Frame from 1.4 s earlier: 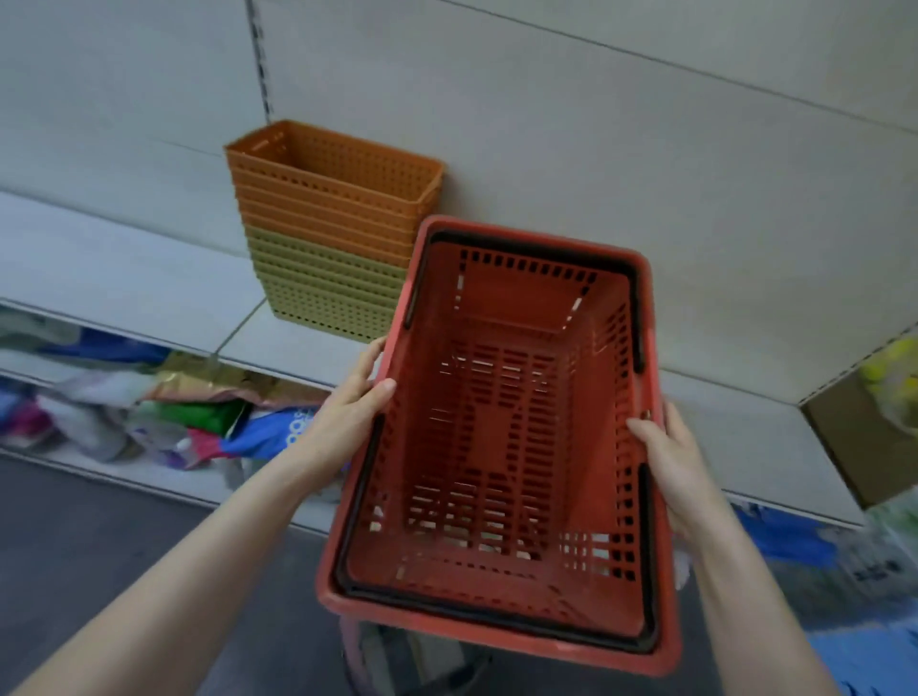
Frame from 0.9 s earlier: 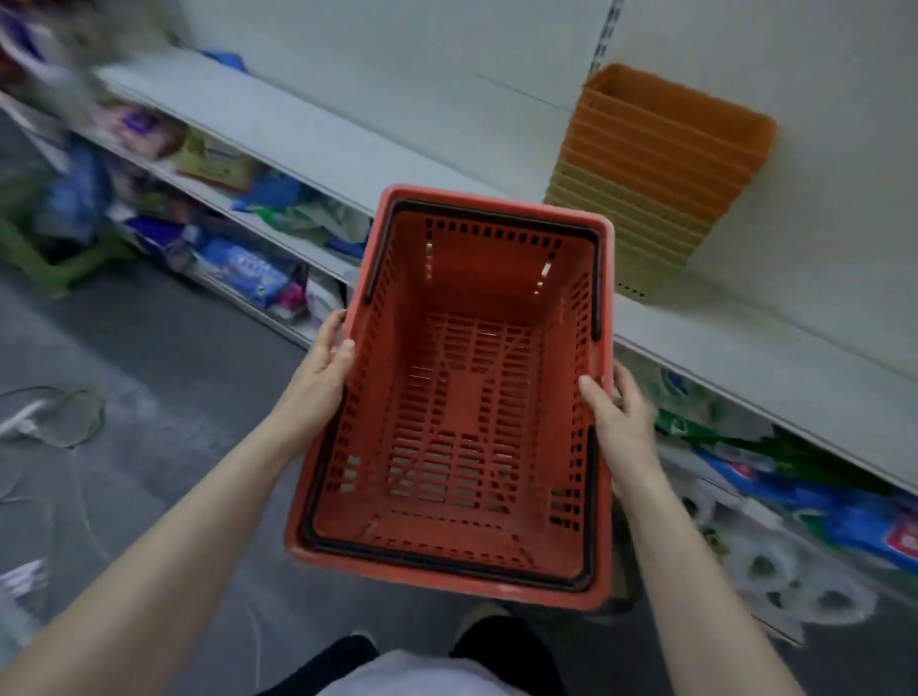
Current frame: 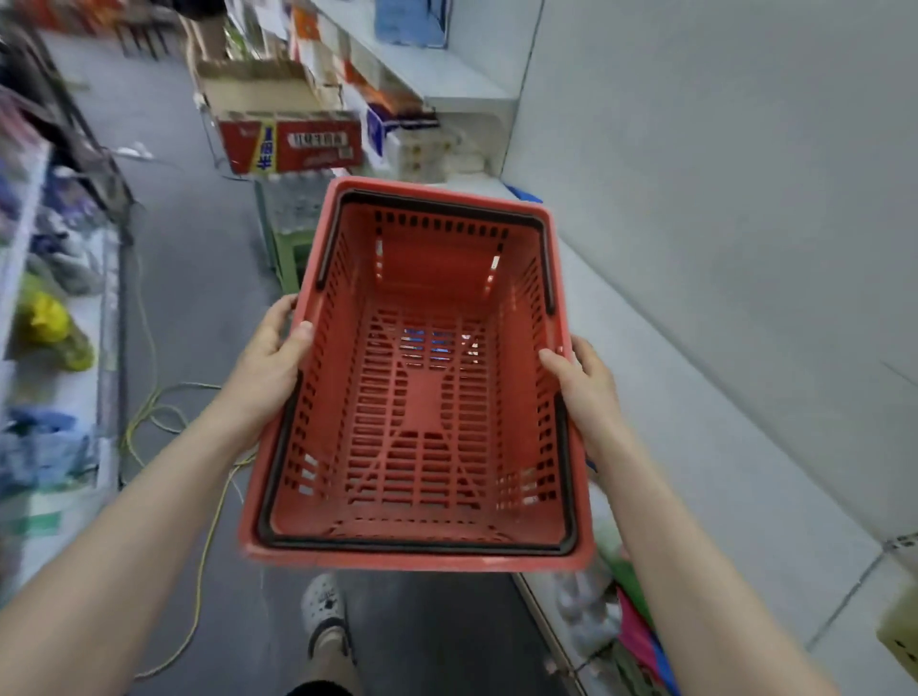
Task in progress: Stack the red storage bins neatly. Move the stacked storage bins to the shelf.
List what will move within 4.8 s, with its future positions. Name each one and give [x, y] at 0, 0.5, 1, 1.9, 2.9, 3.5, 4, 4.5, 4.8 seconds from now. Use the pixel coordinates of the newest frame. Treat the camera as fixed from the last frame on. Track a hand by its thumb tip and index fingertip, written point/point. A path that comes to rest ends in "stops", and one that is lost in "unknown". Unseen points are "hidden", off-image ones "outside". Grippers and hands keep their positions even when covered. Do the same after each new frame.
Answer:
red plastic shopping baskets with black handles: [425, 376] [416, 195] [488, 153] [466, 119] [487, 122] [553, 202] stops
left hand: [309, 320]/[320, 299] [346, 148]/[355, 134] [432, 116]/[437, 108] [451, 101]/[457, 126] [463, 122]/[471, 116] [476, 170]/[493, 161] [642, 385]/[677, 383] outside outside
right hand: [541, 354]/[541, 338] [518, 192]/[524, 193] [564, 136]/[565, 139] [416, 118]/[450, 130] [504, 170]/[529, 166] [519, 247]/[546, 234] [702, 565]/[771, 590] outside outside

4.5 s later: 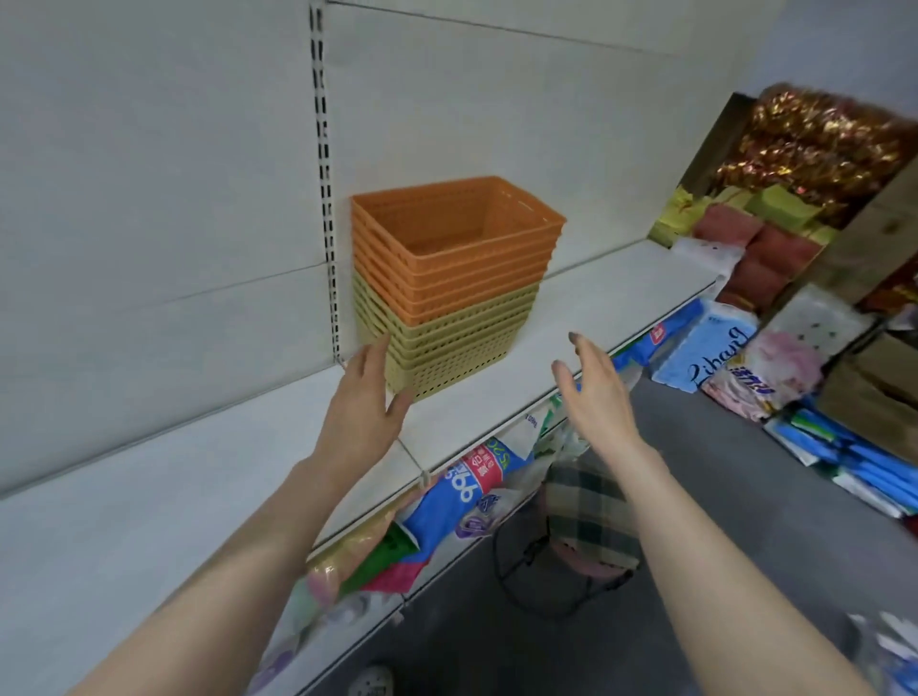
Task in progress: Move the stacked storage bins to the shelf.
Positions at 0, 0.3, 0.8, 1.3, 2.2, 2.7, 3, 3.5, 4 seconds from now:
stack of orange and green perforated bins: [452, 284] [452, 284] [443, 277] [457, 278] [431, 307] outside hidden hidden hidden
left hand: [410, 386]/[385, 335] [426, 359]/[391, 314] [439, 343]/[403, 321] [455, 338]/[417, 320] [444, 440]/[336, 438] unknown
right hand: [560, 361]/[573, 333] [553, 332]/[569, 312] [520, 298]/[515, 282] [535, 289]/[524, 267] [585, 270]/[524, 233] [87, 616]/[38, 457] unknown

